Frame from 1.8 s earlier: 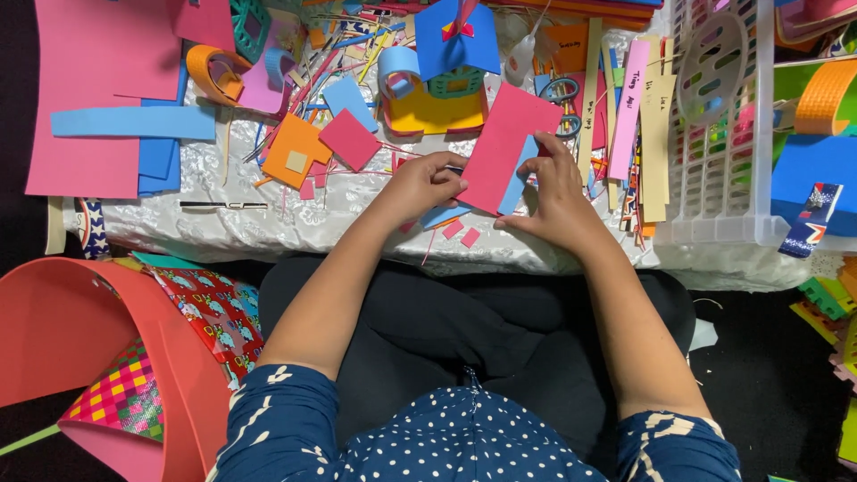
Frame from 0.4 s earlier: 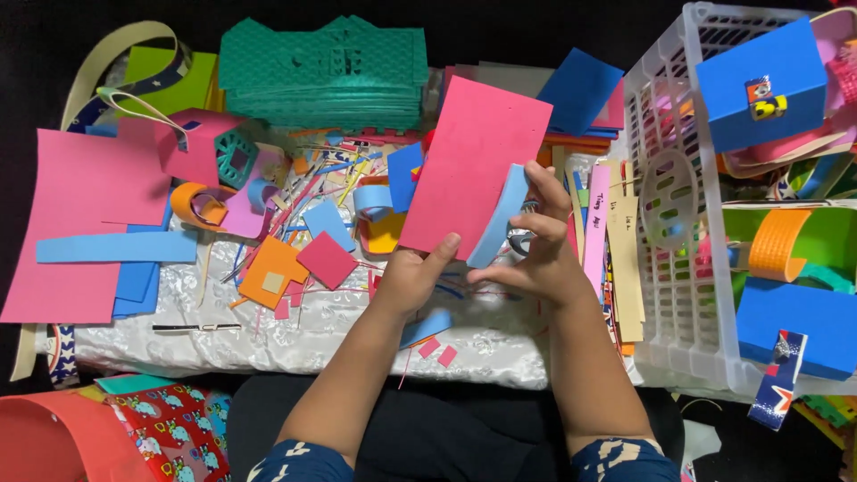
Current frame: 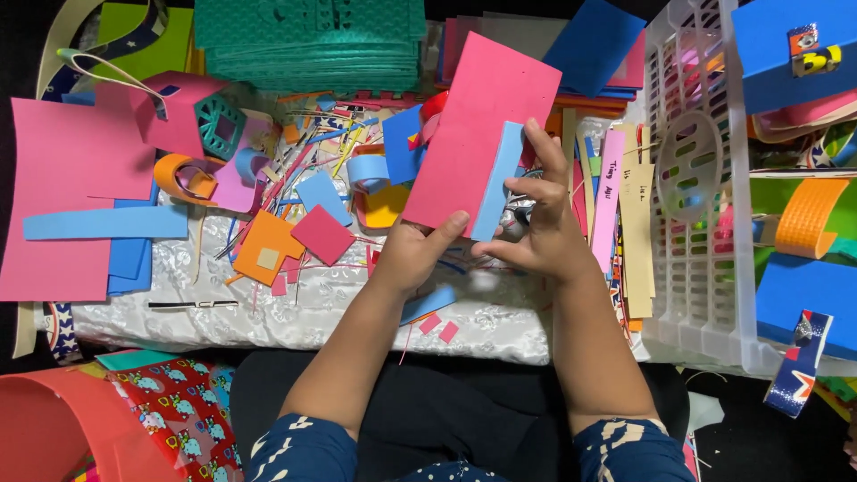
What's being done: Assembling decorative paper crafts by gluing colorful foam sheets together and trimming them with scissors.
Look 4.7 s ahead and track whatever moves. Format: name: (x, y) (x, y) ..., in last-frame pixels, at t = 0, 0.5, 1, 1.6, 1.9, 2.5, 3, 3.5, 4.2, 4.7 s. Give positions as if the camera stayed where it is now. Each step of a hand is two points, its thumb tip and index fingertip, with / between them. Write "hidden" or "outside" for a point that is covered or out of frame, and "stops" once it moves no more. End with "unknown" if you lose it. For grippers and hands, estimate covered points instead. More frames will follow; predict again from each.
notched pink foam sheet: (479, 131) (474, 140) (487, 147) (494, 157) (487, 165) (477, 230) (473, 236) (471, 244) stops
short light blue foam strip: (498, 182) (497, 183) (496, 204) (503, 211) (501, 215) (479, 208) (474, 215) (469, 210) stops
left hand: (463, 223)/(462, 190) (482, 237)/(468, 198) (476, 247)/(485, 213) (477, 254)/(471, 209) (444, 228)/(461, 219) (446, 241)/(461, 222) (457, 263)/(466, 209) (444, 228)/(456, 194) stops
right hand: (462, 251)/(509, 185) (457, 245)/(499, 183) (566, 210)/(601, 166) (506, 204)/(483, 201) (515, 202)/(504, 191) (494, 208)/(492, 187) (492, 209)/(486, 191) (487, 218)/(486, 199) stops

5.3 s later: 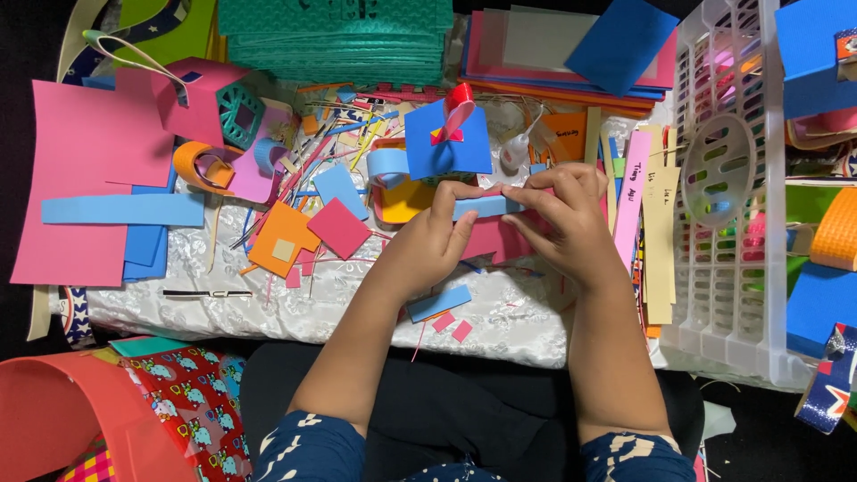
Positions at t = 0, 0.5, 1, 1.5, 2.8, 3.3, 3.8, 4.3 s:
notched pink foam sheet: (495, 236) (497, 233) (495, 236) (492, 232) (504, 248) (499, 250) (487, 277) (494, 225)
short light blue foam strip: (487, 206) (489, 210) (487, 209) (484, 206) (506, 221) (503, 223) (484, 255) (427, 253)
left hand: (470, 218)/(473, 195) (463, 225)/(463, 198) (464, 223)/(464, 195) (456, 218)/(454, 194) (461, 238)/(471, 206) (447, 232)/(458, 210) (470, 263)/(477, 247) (432, 250)/(433, 231)
right hand: (505, 209)/(506, 190) (514, 214)/(521, 193) (516, 210)/(522, 196) (514, 214)/(521, 182) (543, 209)/(533, 202) (542, 215)/(532, 205) (494, 252)/(502, 247) (606, 192)/(575, 150)

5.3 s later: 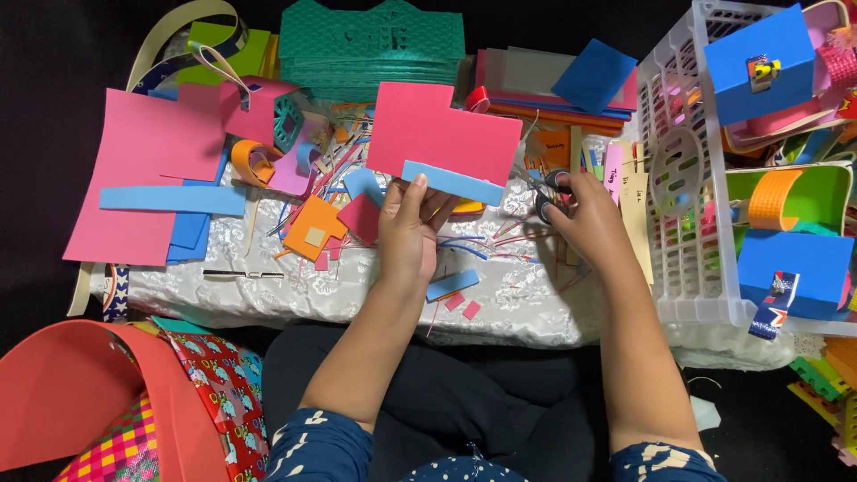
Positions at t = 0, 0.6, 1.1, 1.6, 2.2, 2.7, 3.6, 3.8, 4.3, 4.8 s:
notched pink foam sheet: (439, 137) (427, 128) (449, 131) (477, 161) (496, 206) (499, 229) (467, 260) (450, 252) (459, 251) (457, 247)
short light blue foam strip: (453, 182) (444, 180) (449, 196) (447, 213) (455, 209) (454, 223) (465, 231) (472, 228) (482, 233) (479, 227)
black-handled scissors: (549, 197) (573, 189) (594, 177) (602, 180) (603, 180) (598, 185) (567, 257) (555, 265) (534, 238) (520, 223)
left hand: (421, 175)/(420, 184) (416, 175)/(409, 177) (434, 194)/(424, 192) (442, 204)/(435, 195) (457, 216)/(460, 203) (459, 230)/(464, 214) (455, 235)/(462, 222) (461, 227)/(466, 223) (464, 225)/(478, 223) (466, 222)/(476, 221)
right hand: (550, 210)/(559, 184) (558, 193)/(566, 181) (579, 192)/(571, 180) (587, 194)/(576, 181) (588, 194)/(582, 182) (572, 211)/(576, 189) (602, 286)/(597, 253) (595, 287)/(588, 251) (565, 246)/(577, 227) (546, 226)/(561, 215)

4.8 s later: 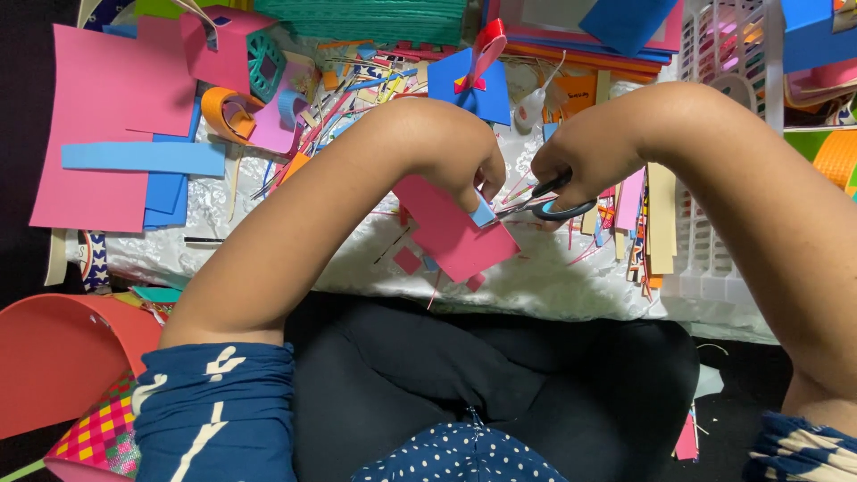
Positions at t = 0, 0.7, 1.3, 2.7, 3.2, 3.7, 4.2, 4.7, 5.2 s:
notched pink foam sheet: (455, 233) (460, 234) (459, 225) (427, 278) (460, 243) (460, 230) (465, 221) (474, 228) (484, 210)
short light blue foam strip: (481, 210) (487, 208) (482, 201) (416, 253) (469, 206) (480, 203) (564, 208) (603, 162) (603, 162)
black-handled scissors: (528, 205) (528, 201) (527, 191) (527, 232) stops
left hand: (465, 205)/(477, 202) (471, 205)/(481, 201) (465, 202)/(476, 197) (435, 240)/(440, 238) (377, 214)/(436, 195) (478, 264)/(467, 237) (461, 252)/(444, 213) (461, 250)/(442, 205) (499, 282)/(454, 241)
right hand: (558, 209)/(576, 196) (562, 207)/(574, 193) (559, 186)/(556, 181) (455, 258)/(447, 231) (491, 230)/(502, 212) (493, 229)/(504, 214) (527, 231)/(540, 219) (570, 217)/(620, 195) (503, 243)/(499, 254)

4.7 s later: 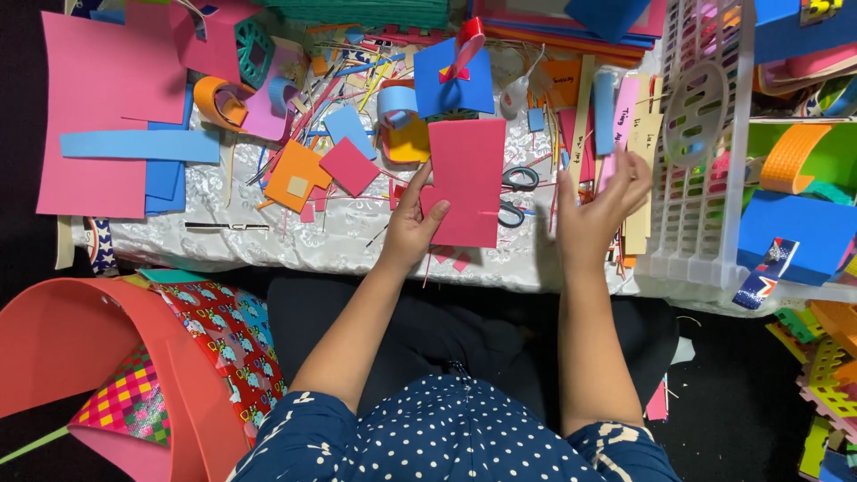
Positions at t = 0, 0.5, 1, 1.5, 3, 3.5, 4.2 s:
notched pink foam sheet: (465, 181) (475, 162) (472, 153) (458, 154) (456, 130) (447, 150) (458, 173)
short light blue foam strip: (604, 114) (604, 114) (604, 114) (604, 114) (505, 104) (474, 111) (452, 143)
left hand: (451, 203)/(431, 157) (489, 236)/(444, 194) (481, 218)/(446, 197) (471, 215)/(429, 165) (462, 188)/(422, 147) (445, 188)/(428, 156) (423, 158)/(419, 130)
right hand: (563, 168)/(615, 144) (494, 196)/(490, 207) (489, 188)/(486, 204) (485, 187)/(482, 200) (489, 155)/(502, 162) (483, 154)/(495, 155) (490, 162)/(503, 130)

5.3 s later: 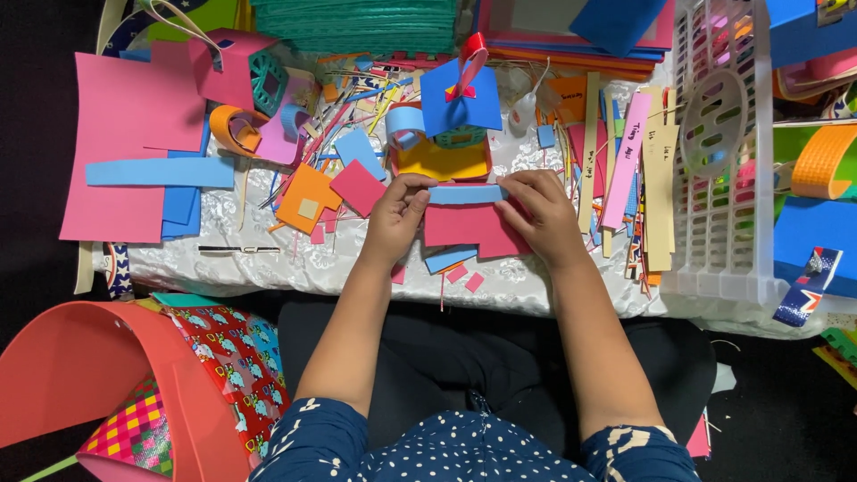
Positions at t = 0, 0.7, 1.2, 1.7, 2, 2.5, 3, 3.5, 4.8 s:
left hand: (428, 191)/(437, 184) (432, 201)/(434, 192) (434, 198)/(435, 192) (429, 192)/(430, 182) (429, 192)/(428, 183) (439, 206)/(433, 185) (439, 202)/(435, 182) (434, 202)/(430, 188) (441, 200)/(447, 163)
right hand: (497, 199)/(497, 180) (522, 194)/(525, 189) (521, 192)/(534, 190) (493, 206)/(500, 176) (496, 198)/(497, 179) (503, 200)/(508, 181) (504, 199)/(509, 180) (503, 199)/(508, 177) (511, 196)/(521, 186)

